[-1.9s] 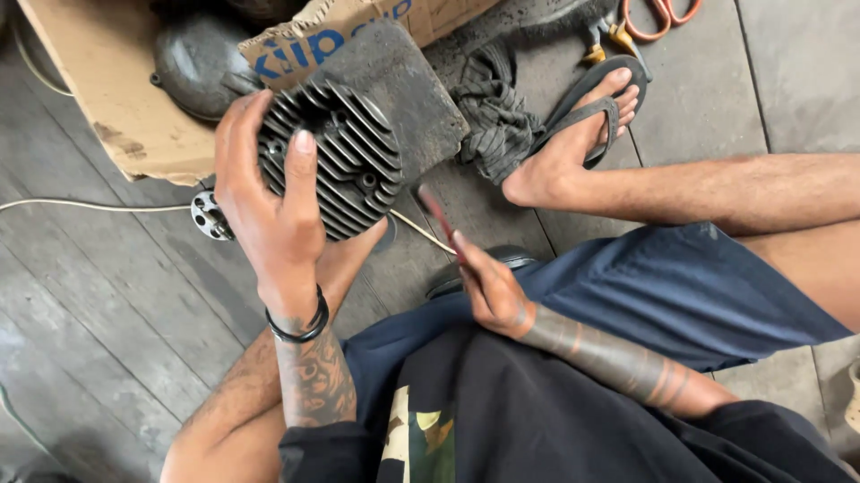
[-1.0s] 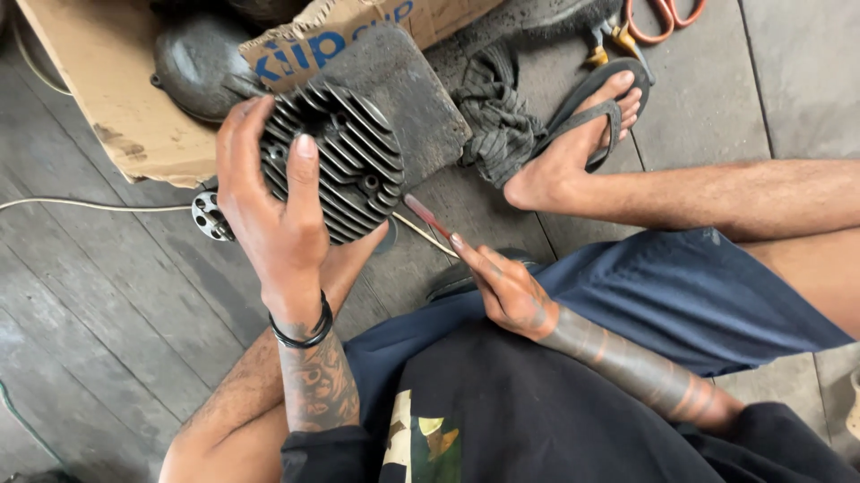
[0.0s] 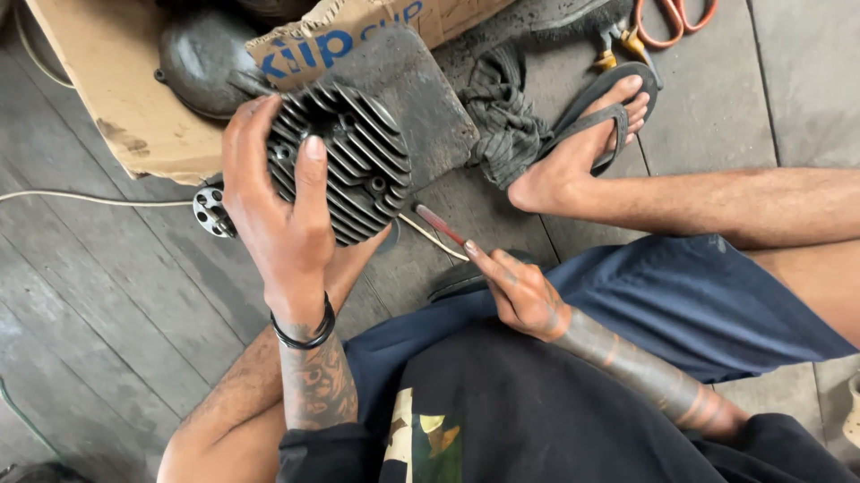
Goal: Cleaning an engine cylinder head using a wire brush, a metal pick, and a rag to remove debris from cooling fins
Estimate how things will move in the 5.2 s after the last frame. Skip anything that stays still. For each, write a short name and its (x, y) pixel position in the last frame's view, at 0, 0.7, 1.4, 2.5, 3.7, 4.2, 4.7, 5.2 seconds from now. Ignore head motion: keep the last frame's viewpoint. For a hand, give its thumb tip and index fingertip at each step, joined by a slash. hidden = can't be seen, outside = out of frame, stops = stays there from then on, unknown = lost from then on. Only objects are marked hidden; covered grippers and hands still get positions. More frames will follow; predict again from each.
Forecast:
black finned engine cylinder head: (337, 165) (329, 159) stops
right hand: (484, 270)/(462, 235) (482, 270)/(462, 239) (489, 275)/(464, 245) (486, 274)/(462, 245) (487, 260)/(461, 240) (492, 259)/(464, 238) (501, 254)/(471, 233) (481, 264)/(461, 239)

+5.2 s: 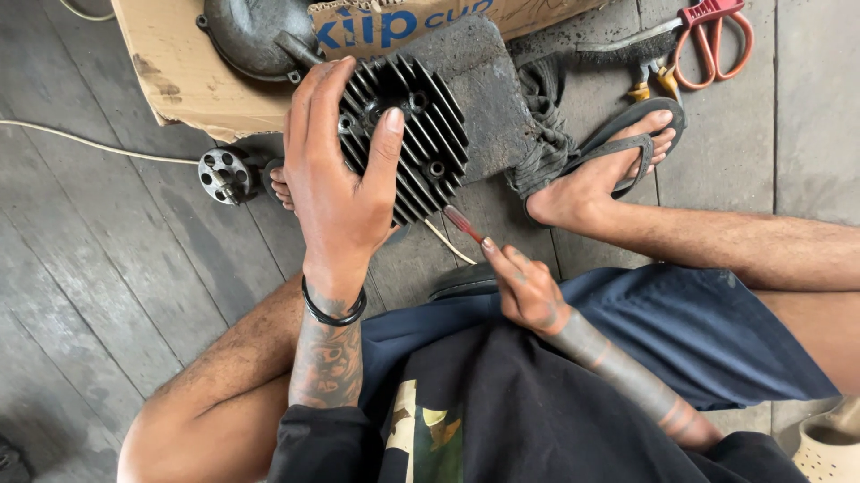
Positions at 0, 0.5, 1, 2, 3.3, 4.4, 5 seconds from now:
red toothbrush: (474, 233) (475, 237) (475, 230) (474, 211) (501, 198) (434, 183) (459, 198)
black finned engine cylinder head: (398, 140) (395, 142) (396, 135) (385, 130) (367, 125) (365, 134) (348, 148)
left hand: (395, 117)/(352, 66) (393, 112)/(350, 64) (391, 111)/(349, 63) (383, 99)/(332, 56) (349, 113)/(307, 47) (345, 115)/(333, 30) (330, 128)/(343, 46)
right hand: (498, 271)/(487, 243) (505, 272)/(492, 243) (506, 274)/(492, 244) (501, 249)/(490, 226) (522, 230)/(517, 208) (449, 205)/(449, 202) (464, 211)/(468, 204)

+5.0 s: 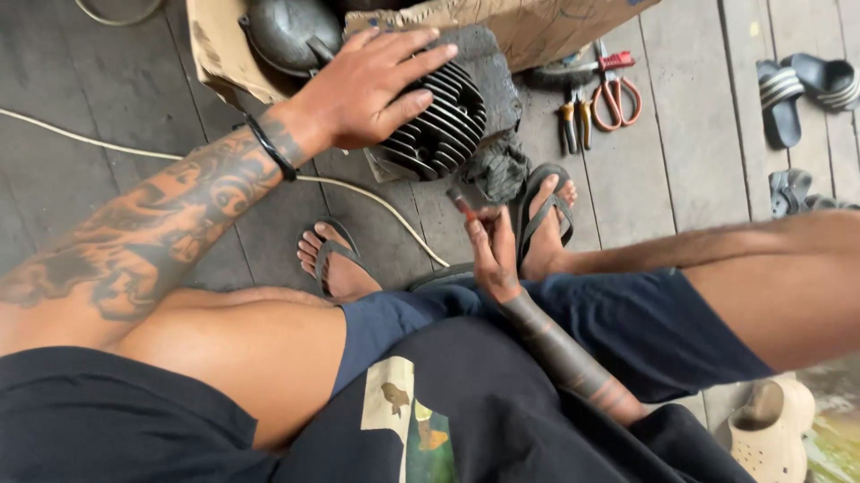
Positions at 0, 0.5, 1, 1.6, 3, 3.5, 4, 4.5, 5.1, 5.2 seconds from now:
red toothbrush: (469, 213) (464, 212) (468, 195) (458, 206) (446, 209) (469, 210) (452, 209) (478, 207) (460, 196) (486, 201)
black finned engine cylinder head: (429, 118) (435, 120) (444, 114) (448, 111) (437, 116) (440, 114) (446, 114) stops
right hand: (473, 224)/(475, 221) (471, 222)/(472, 225) (478, 213)/(481, 213) (471, 221)/(477, 220) (465, 215)/(471, 211) (475, 225)/(481, 224) (465, 227)/(470, 223) (482, 224)/(482, 223) (462, 212)/(462, 213) (471, 211)/(465, 203)

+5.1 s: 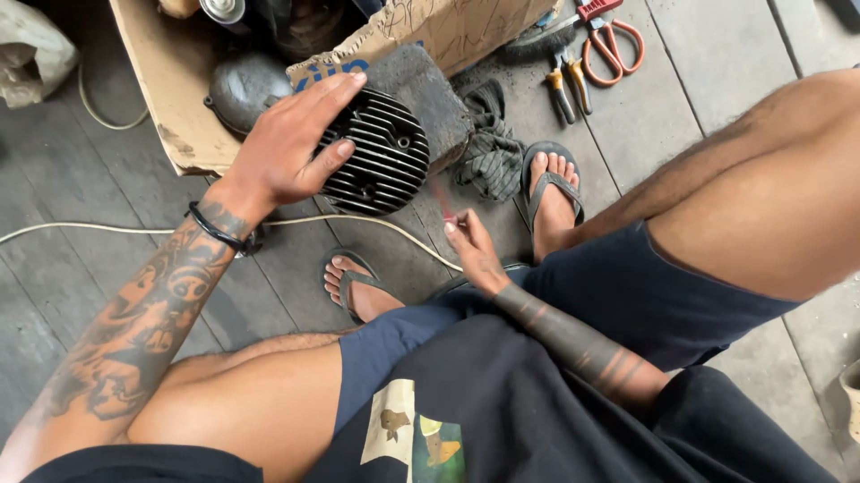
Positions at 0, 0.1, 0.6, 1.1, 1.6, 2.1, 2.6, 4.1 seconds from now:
red toothbrush: (446, 209) (472, 207) (422, 209) (420, 237) (439, 229) (441, 227) (441, 215) (438, 226)
right hand: (452, 225)/(454, 226) (459, 223)/(452, 216) (439, 214)/(442, 231) (433, 231)/(443, 238) (449, 230)/(461, 242) (454, 227)/(469, 240) stops

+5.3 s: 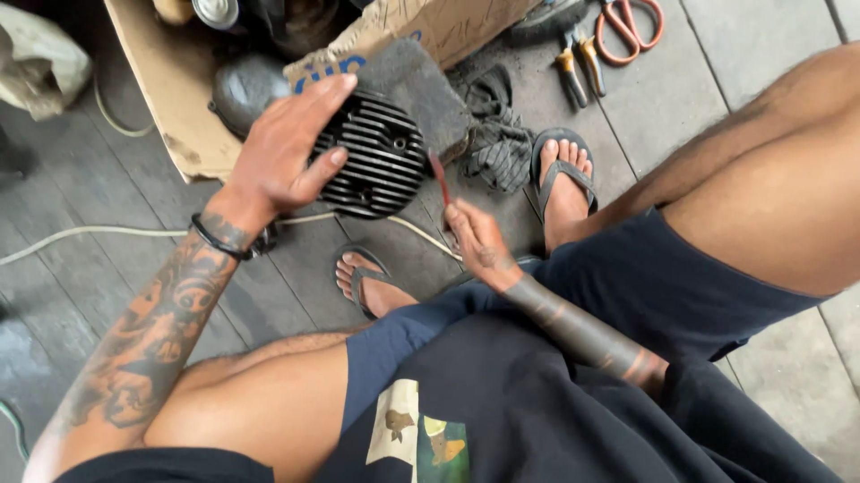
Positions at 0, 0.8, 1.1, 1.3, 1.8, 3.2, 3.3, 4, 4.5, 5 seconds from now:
red toothbrush: (442, 184) (433, 199) (439, 197) (445, 210) (449, 212) (393, 32) (397, 38) (428, 12) (425, 99) (388, 23)
black finned engine cylinder head: (368, 156) (367, 155) (369, 154) (369, 150) (365, 158) (335, 187) (330, 181) (345, 167) (339, 165) (333, 152)
left hand: (345, 155)/(348, 84) (345, 153)/(349, 84) (346, 151)/(349, 81) (347, 149)/(350, 78) (346, 153)/(347, 82) (298, 171)/(287, 106) (310, 179)/(289, 102) (363, 253)/(334, 109) (387, 228)/(305, 114) (348, 223)/(330, 115)
right hand: (457, 214)/(455, 232) (449, 222)/(451, 233) (451, 221)/(450, 227) (452, 228)/(447, 231) (457, 225)/(457, 230) (406, 19)/outside (413, 43)/(426, 13) (436, 9)/outside (432, 71)/(440, 37) (429, 32)/(432, 20)

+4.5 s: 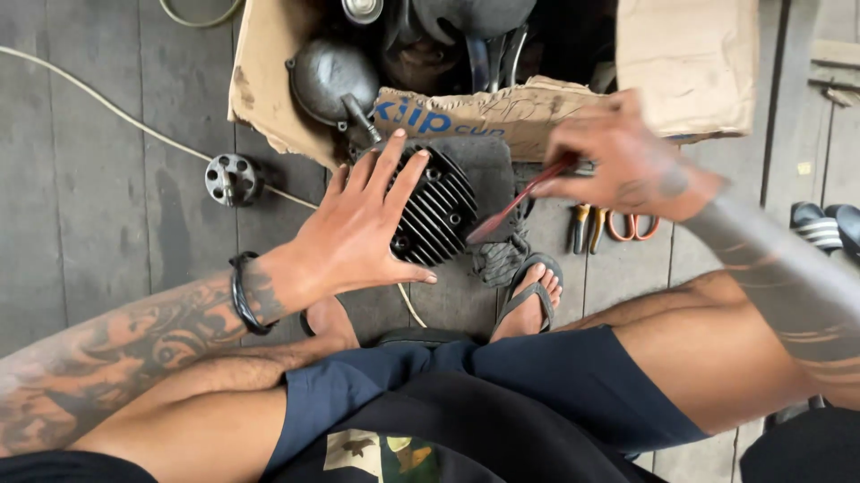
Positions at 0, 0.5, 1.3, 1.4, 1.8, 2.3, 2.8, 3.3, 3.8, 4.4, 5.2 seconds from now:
red toothbrush: (520, 199) (536, 133) (510, 281) (516, 228) (479, 287) (486, 257) (461, 269) (464, 287) (464, 279) (456, 278) (462, 297)
black finned engine cylinder head: (419, 207) (423, 195) (427, 189) (426, 187) (430, 192) (436, 196) (438, 211) (437, 207) (437, 205) (443, 197) (437, 203)
left hand: (424, 277)/(422, 152) (395, 256)/(444, 167) (429, 257)/(450, 164) (428, 256)/(448, 162) (428, 255)/(449, 163) (424, 255)/(451, 170) (394, 266)/(452, 201) (402, 269)/(452, 196) (404, 266)/(449, 194) (407, 263)/(453, 192) (411, 266)/(455, 190)
right hand: (541, 185)/(561, 164) (564, 164)/(568, 153) (507, 325)/(514, 283) (509, 293)/(519, 251) (476, 324)/(487, 293) (468, 307)/(485, 276) (450, 320)/(471, 284) (458, 331)/(472, 298) (456, 331)/(469, 291) (445, 334)/(455, 299) (454, 332)/(466, 305)

